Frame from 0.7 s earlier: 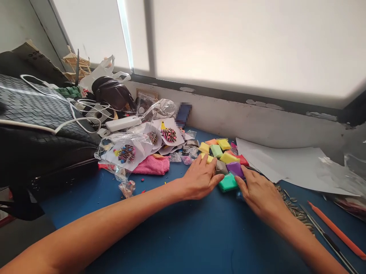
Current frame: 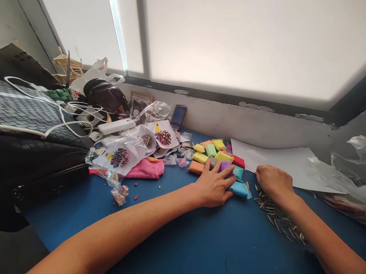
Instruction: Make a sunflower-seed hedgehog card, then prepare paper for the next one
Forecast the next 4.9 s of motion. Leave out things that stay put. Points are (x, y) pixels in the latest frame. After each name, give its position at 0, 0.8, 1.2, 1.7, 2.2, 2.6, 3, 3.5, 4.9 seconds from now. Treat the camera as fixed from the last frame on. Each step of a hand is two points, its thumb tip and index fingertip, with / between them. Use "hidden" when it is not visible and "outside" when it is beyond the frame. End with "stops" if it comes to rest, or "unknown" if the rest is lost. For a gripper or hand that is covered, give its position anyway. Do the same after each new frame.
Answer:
white paper sheet for drawing: (260, 158) (263, 161) (262, 160) (243, 211) (249, 193) (217, 262) (216, 260) (216, 260) (194, 248)
blank white paper square: (260, 156) (263, 159) (261, 156) (244, 190) (215, 163) (215, 154) (226, 168) (281, 178) (293, 180)
left hand: (236, 194)/(237, 179) (225, 187)/(237, 176) (238, 187)/(233, 166) (243, 191)/(227, 180) (209, 164)/(209, 170) (206, 162)/(208, 156) (218, 174)/(218, 174) (226, 221)/(221, 208) (220, 192)/(219, 195)
right hand: (252, 177)/(256, 171) (264, 174)/(267, 169) (271, 174)/(271, 177) (259, 208)/(264, 218) (258, 208)/(256, 209) (233, 235)/(230, 243) (242, 217)/(240, 214) (280, 197)/(274, 205) outside

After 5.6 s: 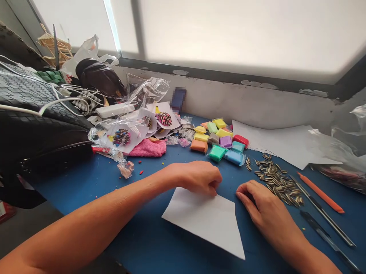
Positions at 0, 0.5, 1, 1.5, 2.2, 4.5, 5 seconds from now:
white paper sheet for drawing: (206, 218) (223, 207) (232, 212) (232, 209) stops
black and clear pen: (325, 238) (325, 238) (325, 238) (325, 238) hidden (276, 211) (241, 199)
left hand: (213, 194)/(208, 193) (224, 182)/(223, 184) (242, 232)/(242, 193) (239, 222)/(236, 185) (231, 209)/(233, 188) (235, 221)/(231, 182) (234, 224)/(231, 179)

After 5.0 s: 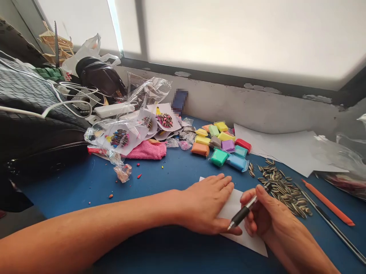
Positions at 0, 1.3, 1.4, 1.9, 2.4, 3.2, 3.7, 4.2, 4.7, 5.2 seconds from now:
white paper sheet for drawing: (236, 215) (235, 220) (234, 220) (230, 220) (229, 216) (222, 216) stops
black and clear pen: (247, 209) (259, 197) (258, 197) (255, 196) (257, 192) (249, 198) (249, 194) (245, 196) (244, 194) (242, 192)
left hand: (240, 237)/(234, 186) (225, 235)/(235, 190) (219, 228)/(229, 186) (209, 195)/(210, 197) (205, 193)/(215, 192) (205, 183)/(205, 181) (205, 179)/(210, 176) (208, 213)/(228, 184) (208, 233)/(228, 188) (214, 221)/(224, 182)
right hand: (255, 190)/(241, 202) (245, 185)/(245, 203) (245, 185)/(244, 204) (244, 188)/(239, 201) (233, 186)/(230, 194) (221, 193)/(221, 199) (219, 191)/(220, 195) (221, 194)/(219, 199) (221, 191)/(219, 196) (222, 191)/(219, 194)

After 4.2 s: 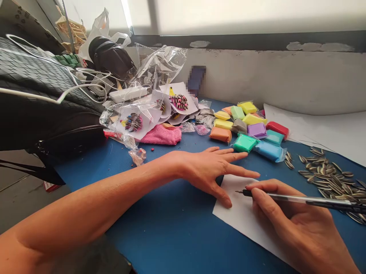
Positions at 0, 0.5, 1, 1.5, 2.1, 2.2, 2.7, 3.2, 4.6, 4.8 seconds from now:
black and clear pen: (302, 200) (301, 196) (296, 194) (296, 195) (296, 195) (295, 195) stops
left hand: (232, 208)/(259, 177) (233, 232)/(258, 182) (240, 220)/(253, 175) (243, 223)/(255, 176) (244, 224)/(249, 168) (243, 223)/(249, 168) (243, 226)/(249, 168) (232, 218)/(248, 172) (235, 224)/(251, 176) (234, 224)/(250, 176)
right hand: (251, 190)/(248, 195) (252, 185)/(247, 190) (252, 185)/(247, 188) (249, 186)/(244, 186) (249, 186)/(243, 185) (250, 187)/(243, 186) (248, 189)/(243, 187) (250, 187)/(245, 186) (247, 187)/(244, 189) (247, 186)/(244, 188)

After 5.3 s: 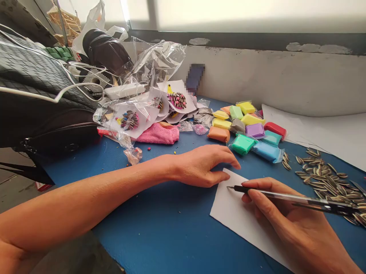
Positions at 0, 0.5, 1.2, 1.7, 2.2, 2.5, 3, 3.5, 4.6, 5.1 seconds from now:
left hand: (231, 178)/(241, 172) (225, 204)/(236, 186) (225, 208)/(236, 186) (226, 207)/(236, 186) (223, 206)/(235, 187) (221, 206)/(239, 186) (227, 221)/(253, 185) (227, 223)/(253, 185) (225, 221)/(257, 184) (225, 220)/(252, 185)
right hand: (246, 188)/(241, 188) (245, 188)/(242, 187) (258, 183)/(252, 187) (252, 188)/(245, 188) (248, 192)/(242, 190) (248, 192)/(242, 190) (247, 193)/(242, 190) (247, 192)/(242, 190) (251, 190)/(245, 192) (255, 193)/(248, 193)

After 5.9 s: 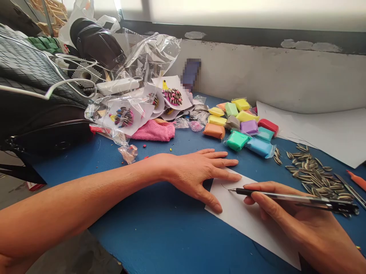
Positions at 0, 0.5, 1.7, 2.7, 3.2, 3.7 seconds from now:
black and clear pen: (294, 199) (300, 203) (311, 204) (316, 202) (325, 203) (347, 215)
right hand: (253, 191)/(245, 191) (257, 197)/(246, 195) (263, 193)/(256, 190) (267, 190)/(261, 187) (272, 187)/(268, 192) (286, 195)/(283, 204)

